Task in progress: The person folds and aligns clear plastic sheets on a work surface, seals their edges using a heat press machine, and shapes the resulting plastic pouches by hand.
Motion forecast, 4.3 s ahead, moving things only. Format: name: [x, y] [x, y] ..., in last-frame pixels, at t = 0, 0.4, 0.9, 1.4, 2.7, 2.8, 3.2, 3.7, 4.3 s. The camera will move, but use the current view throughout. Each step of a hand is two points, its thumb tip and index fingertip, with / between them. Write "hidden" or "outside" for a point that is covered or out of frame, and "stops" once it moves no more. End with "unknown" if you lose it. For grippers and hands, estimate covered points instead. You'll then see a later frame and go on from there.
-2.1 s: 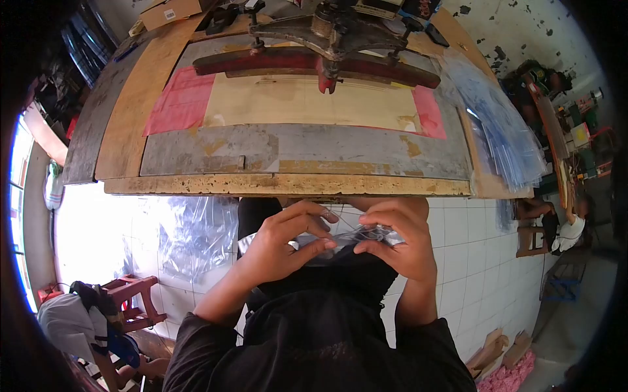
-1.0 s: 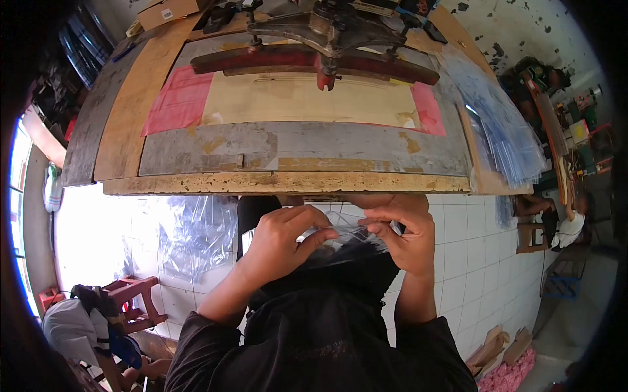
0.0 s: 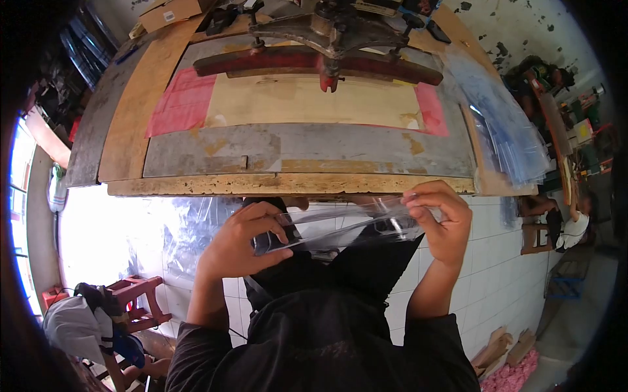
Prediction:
clear plastic pouch: [339, 233] [333, 212] [327, 184] [323, 178] [339, 184] [340, 181] [342, 175] [338, 173] [345, 177]
left hand: [287, 253]/[280, 239] [255, 204]/[248, 200] [254, 139]/[246, 115] [249, 141]/[240, 118] [291, 183]/[300, 159] [316, 195]/[317, 156] [333, 201]/[317, 153] [325, 197]/[316, 153] [320, 197]/[314, 152]
right hand: [405, 209]/[411, 203] [417, 180]/[415, 180] [402, 146]/[406, 136] [406, 147]/[409, 137] [403, 165]/[399, 145] [380, 182]/[383, 148] [357, 186]/[369, 147] [341, 191]/[343, 151] unknown

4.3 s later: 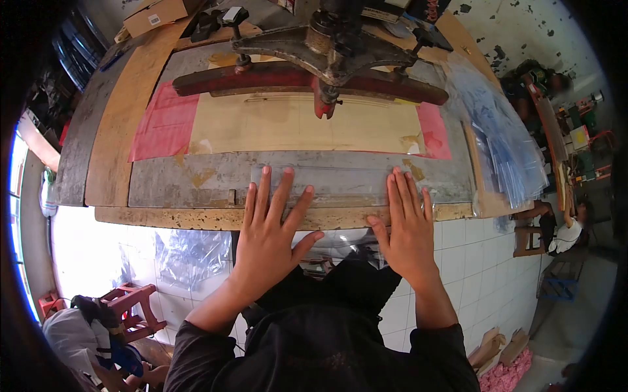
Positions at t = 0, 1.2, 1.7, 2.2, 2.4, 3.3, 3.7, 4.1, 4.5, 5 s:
clear plastic pouch: [341, 214] [348, 218] [371, 232] [371, 321] [369, 323] [358, 303] [405, 350] [488, 283] [484, 295] [391, 332]
left hand: [315, 233]/[308, 187] [322, 239]/[314, 190] [315, 241]/[300, 205] [375, 322]/[377, 300] [373, 317]/[372, 305] [358, 296]/[354, 283] [377, 307]/[369, 265] [372, 343]/[392, 297] [382, 287]/[384, 262] [294, 294]/[321, 290]

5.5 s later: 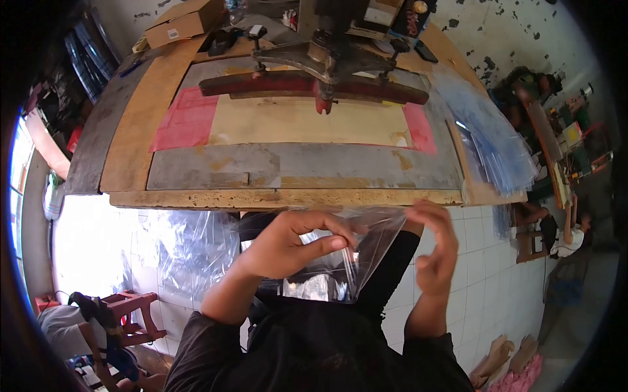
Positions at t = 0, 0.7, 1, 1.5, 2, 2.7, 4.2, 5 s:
clear plastic pouch: [339, 257] [343, 264] [342, 260] [345, 253] [352, 251] [327, 205] [332, 219] [331, 222]
left hand: [342, 242]/[345, 247] [360, 236]/[370, 231] [361, 239]/[369, 222] [329, 244]/[315, 220] [290, 238]/[282, 222] [270, 167]/[264, 135] [259, 162]/[251, 133] [259, 165]/[256, 138]
right hand: [406, 260]/[412, 214] [369, 240]/[375, 216] [371, 231]/[377, 211] [385, 224]/[389, 214] [436, 205]/[438, 198] [404, 154]/[403, 151] [413, 168]/[416, 152] [410, 168]/[412, 159]

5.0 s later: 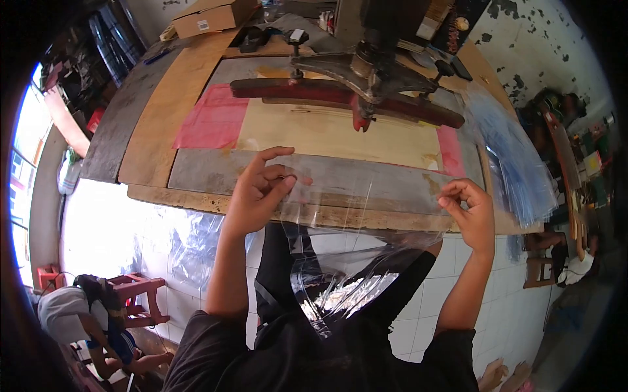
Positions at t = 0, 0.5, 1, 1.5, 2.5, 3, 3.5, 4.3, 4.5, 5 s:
clear plastic pouch: [358, 245] [357, 244] [358, 242] [365, 246] [361, 239] [357, 215] [355, 212] [348, 198] stops
left hand: [291, 181]/[289, 151] [290, 182]/[297, 176] [290, 182]/[301, 174] [286, 177]/[294, 166] [291, 172]/[298, 160] [295, 136]/[311, 125] [299, 152]/[304, 128] [291, 161]/[300, 131] stops
right hand: [441, 197]/[444, 188] [437, 204]/[443, 192] [437, 206]/[441, 199] [455, 192]/[454, 190] [450, 175]/[446, 172] [416, 142]/[419, 139] [417, 143]/[413, 134] [415, 153]/[415, 142] stops

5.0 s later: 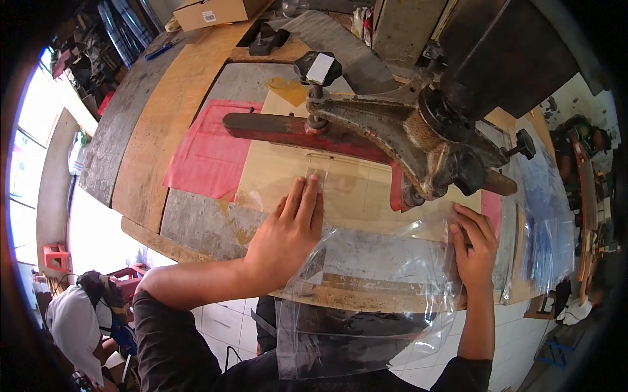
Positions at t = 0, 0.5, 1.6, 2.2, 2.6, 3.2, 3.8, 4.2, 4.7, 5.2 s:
clear plastic pouch: [365, 279] [366, 273] [380, 274] [381, 275] [387, 275] [384, 274] [373, 276] [374, 274] [374, 275] [369, 279]
left hand: [302, 228]/[312, 190] [303, 219]/[314, 181] [304, 201]/[321, 174] [304, 209]/[318, 182] [308, 205]/[322, 177] [305, 207]/[321, 179] [303, 210]/[317, 181] [307, 210]/[320, 179] [293, 215]/[317, 180] [306, 205]/[330, 178]
right hand: [455, 228]/[456, 218] [456, 219]/[458, 209] [457, 222]/[459, 210] [461, 221]/[460, 207] [461, 219]/[461, 205] [462, 219]/[460, 205] [462, 216]/[459, 203] [461, 215]/[461, 200] [463, 214]/[463, 200] [462, 217]/[463, 206]

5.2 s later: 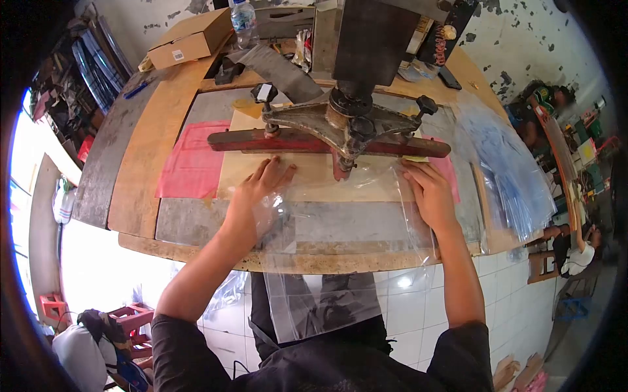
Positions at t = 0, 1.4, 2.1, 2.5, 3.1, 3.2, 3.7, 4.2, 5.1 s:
left hand: [273, 191]/[288, 166] [268, 202]/[273, 185] [241, 220]/[240, 213] [234, 217]/[236, 212] [235, 217]/[236, 212] [235, 217]/[235, 213] [235, 217]/[235, 213] [237, 218]/[237, 214] [239, 220]/[239, 217]
right hand: [409, 177]/[407, 168] [414, 191]/[413, 176] [437, 217]/[439, 208] [441, 216]/[442, 210] stops

